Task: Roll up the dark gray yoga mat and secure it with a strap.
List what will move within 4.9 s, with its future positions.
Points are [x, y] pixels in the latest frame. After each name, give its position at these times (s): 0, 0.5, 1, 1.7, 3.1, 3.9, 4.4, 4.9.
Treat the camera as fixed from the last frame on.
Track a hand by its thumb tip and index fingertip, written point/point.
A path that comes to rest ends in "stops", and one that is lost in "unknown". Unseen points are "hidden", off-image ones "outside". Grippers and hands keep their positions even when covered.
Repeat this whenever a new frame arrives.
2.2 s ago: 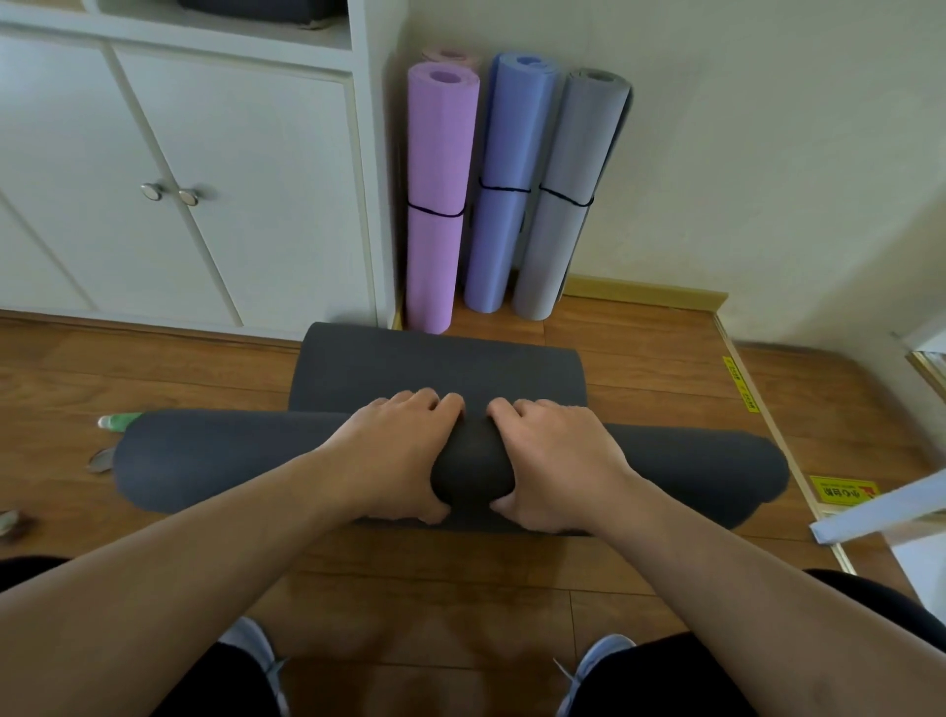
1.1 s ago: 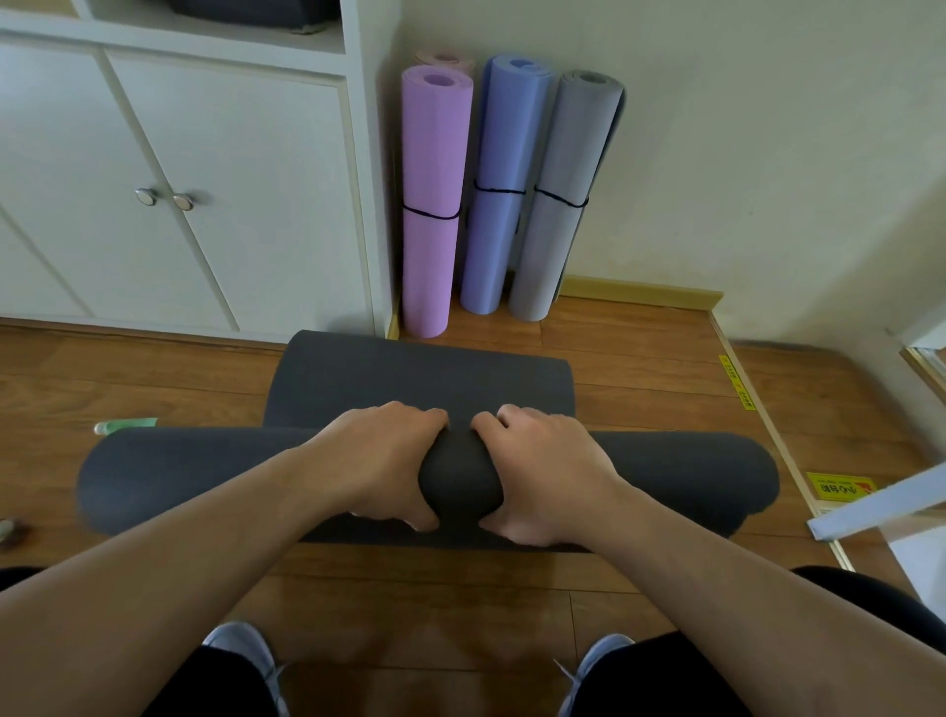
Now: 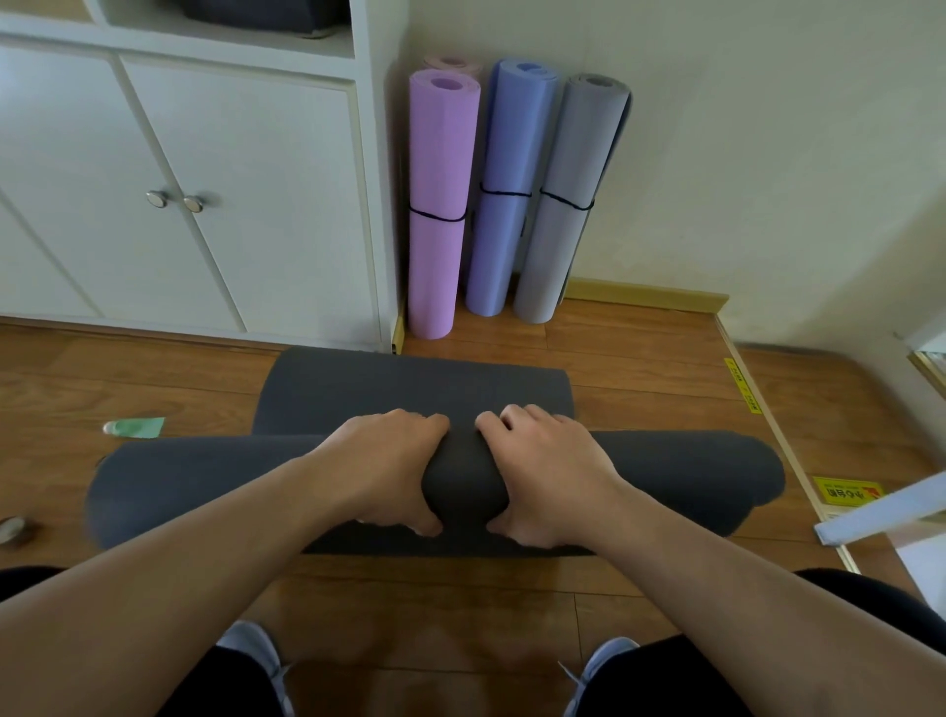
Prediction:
dark gray yoga mat with green underside: [452, 478] [449, 479] [453, 473] [452, 477] [433, 508] [413, 503] [408, 519] [414, 524]
left hand: [446, 526]/[452, 446] [443, 524]/[445, 446] [451, 520]/[454, 439] [448, 527]/[453, 441] [551, 468]/[553, 375] [511, 488]/[527, 440] [524, 485]/[520, 442] [547, 492]/[513, 422]
right hand: [479, 517]/[471, 418] [482, 521]/[468, 419] [491, 523]/[465, 403] [480, 516]/[466, 413] [519, 390]/[546, 348] [495, 390]/[524, 377] [494, 383]/[507, 380] [514, 361]/[513, 403]

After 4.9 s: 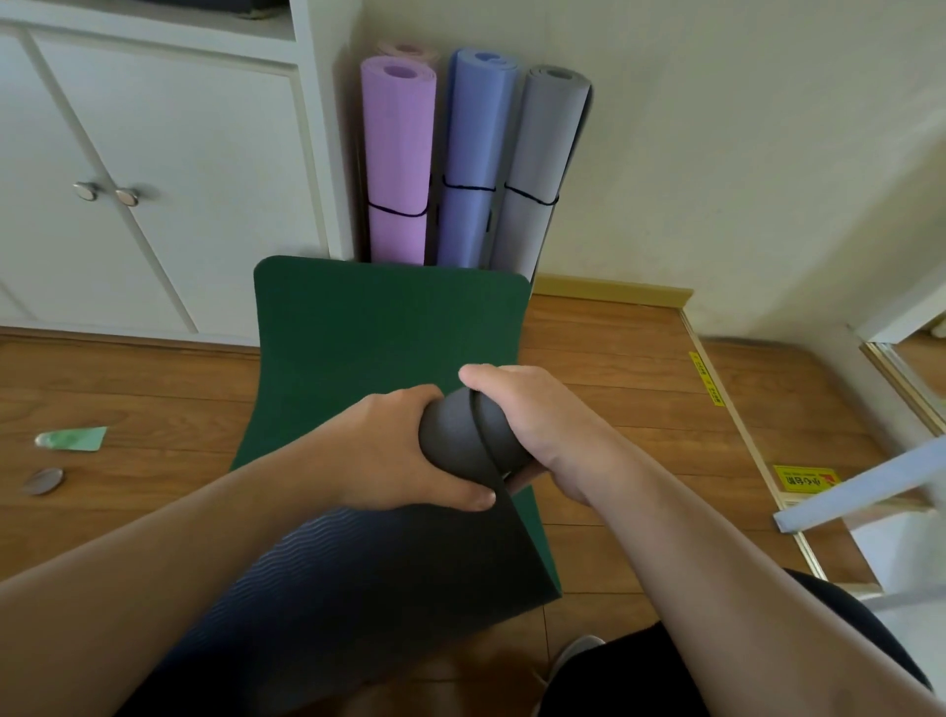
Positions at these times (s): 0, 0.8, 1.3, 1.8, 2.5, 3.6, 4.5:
dark gray yoga mat with green underside: [352, 544] [346, 561] [352, 546] [348, 552] [356, 563] [360, 564] [332, 503]
left hand: [493, 505]/[462, 429] [485, 515]/[436, 430] [490, 502]/[450, 367] [470, 492]/[428, 406] [478, 508]/[462, 392] [484, 515]/[460, 409] [407, 480]/[394, 379]
right hand: [460, 365]/[462, 408] [458, 418]/[455, 424] [461, 410]/[451, 404] [437, 413]/[432, 397] [456, 341]/[422, 404] [450, 383]/[443, 416] [592, 339]/[566, 348]

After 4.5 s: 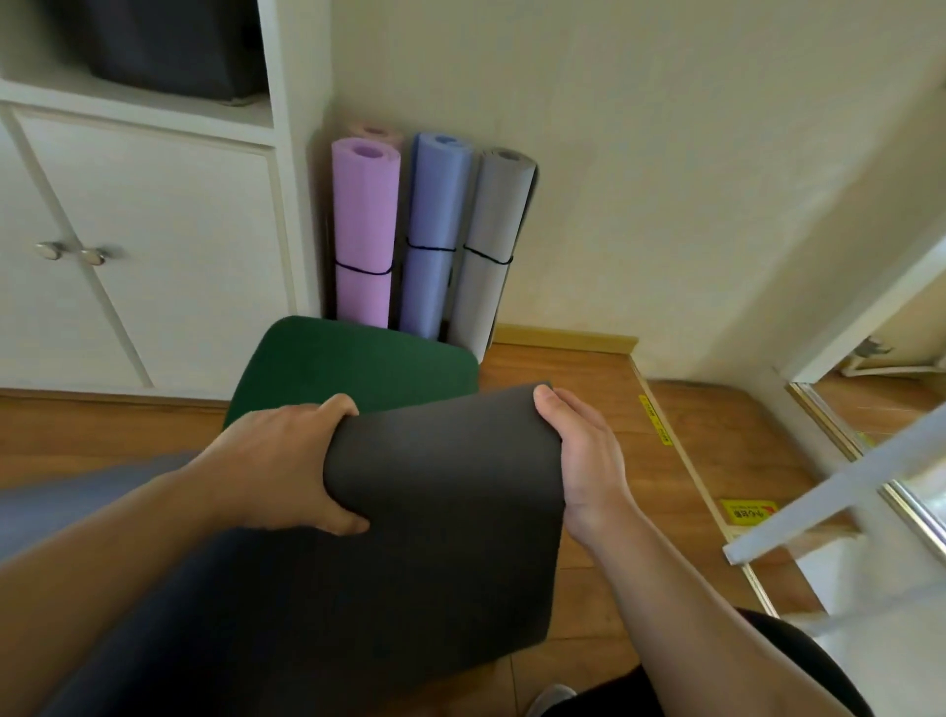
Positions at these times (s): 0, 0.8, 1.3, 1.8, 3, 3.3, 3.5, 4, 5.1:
dark gray yoga mat with green underside: [303, 554] [294, 576] [283, 587] [197, 523] [199, 485] [294, 578] [374, 517] [364, 519] [377, 514]
left hand: [375, 529]/[362, 433] [380, 545]/[364, 414] [387, 554]/[378, 464] [385, 564]/[401, 449] [360, 560]/[383, 445] [371, 537]/[381, 445] [394, 553]/[399, 449] [359, 557]/[370, 473] [379, 539]/[398, 444]
right hand: [539, 392]/[517, 401] [493, 430]/[495, 425] [444, 494]/[479, 386] [428, 553]/[442, 469] [420, 541]/[428, 455] [427, 543]/[424, 421] [423, 542]/[421, 446] [404, 556]/[398, 448] [392, 557]/[400, 437]

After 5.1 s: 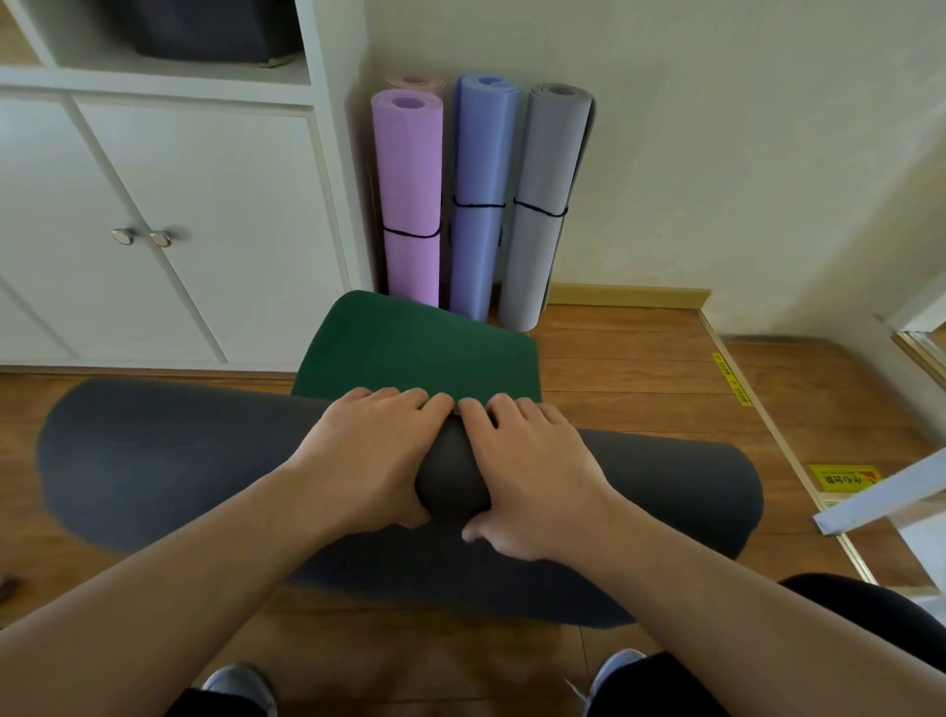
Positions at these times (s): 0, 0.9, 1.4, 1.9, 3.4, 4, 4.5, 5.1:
dark gray yoga mat with green underside: [440, 480] [444, 483] [443, 482] [439, 486] [451, 488] [456, 494] [458, 498] [458, 502]
left hand: [443, 506]/[457, 408] [432, 533]/[442, 410] [436, 533]/[448, 415] [438, 543]/[440, 436] [451, 528]/[450, 414] [451, 524]/[449, 420] [447, 535]/[455, 432] [449, 541]/[456, 429]
right hand: [458, 524]/[459, 401] [463, 518]/[468, 412] [458, 522]/[458, 417] [458, 530]/[457, 423] [479, 534]/[462, 393] [473, 535]/[462, 404] [467, 535]/[455, 412] [469, 543]/[456, 412]

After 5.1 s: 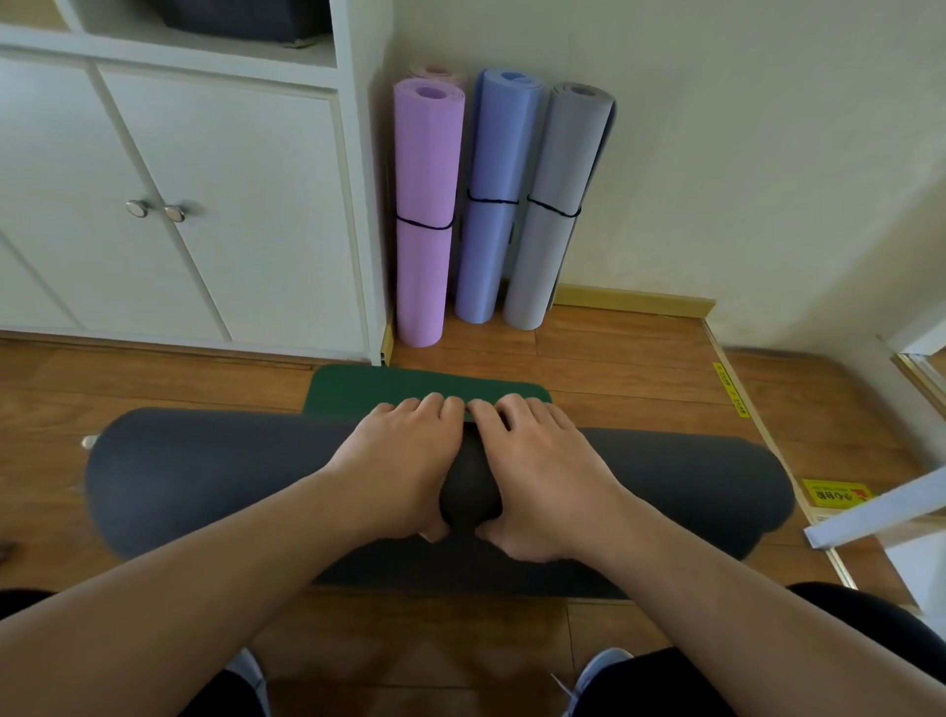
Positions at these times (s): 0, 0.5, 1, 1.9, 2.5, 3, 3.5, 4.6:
left hand: [452, 527]/[465, 418] [451, 538]/[469, 395] [450, 544]/[471, 409] [448, 525]/[455, 422] [445, 523]/[455, 416] [436, 531]/[457, 401] [444, 547]/[464, 418] [445, 536]/[447, 424]
right hand: [472, 530]/[466, 401] [470, 533]/[478, 428] [471, 526]/[470, 416] [475, 530]/[463, 397] [471, 524]/[457, 386] [468, 525]/[466, 406] [460, 538]/[459, 419] [468, 538]/[453, 414]

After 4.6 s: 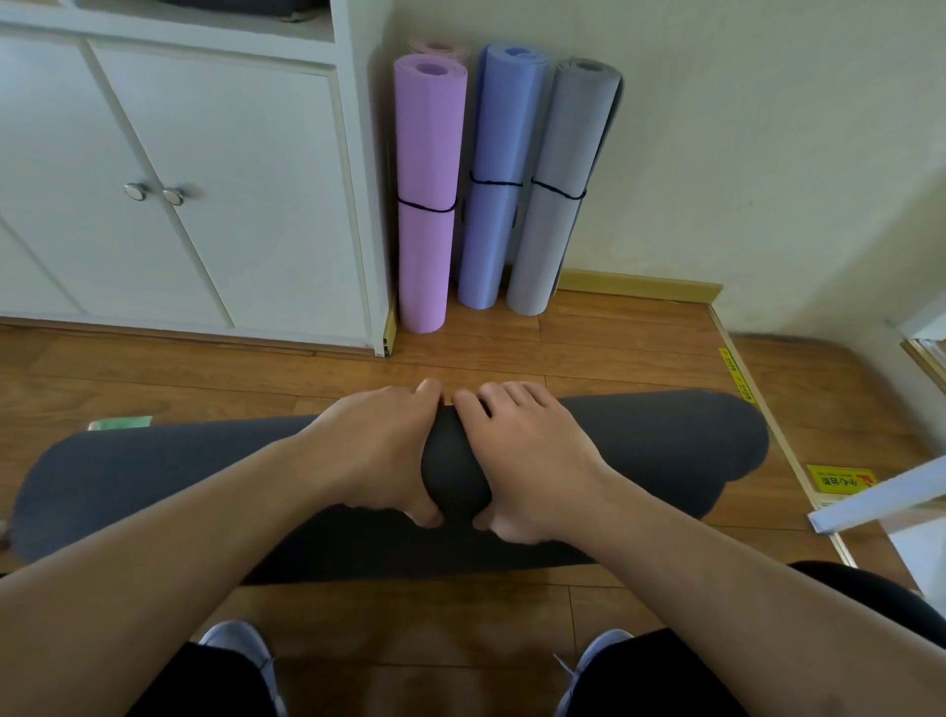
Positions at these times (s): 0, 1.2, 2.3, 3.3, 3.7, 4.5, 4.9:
left hand: [448, 519]/[449, 407] [457, 493]/[458, 388] [466, 536]/[467, 379] [454, 513]/[465, 391] [448, 538]/[466, 386] [442, 531]/[460, 395] [455, 517]/[453, 408]
right hand: [471, 521]/[455, 398] [479, 503]/[464, 378] [460, 514]/[463, 391] [468, 524]/[458, 361] [465, 521]/[468, 393] [450, 517]/[462, 407] [465, 514]/[452, 386]

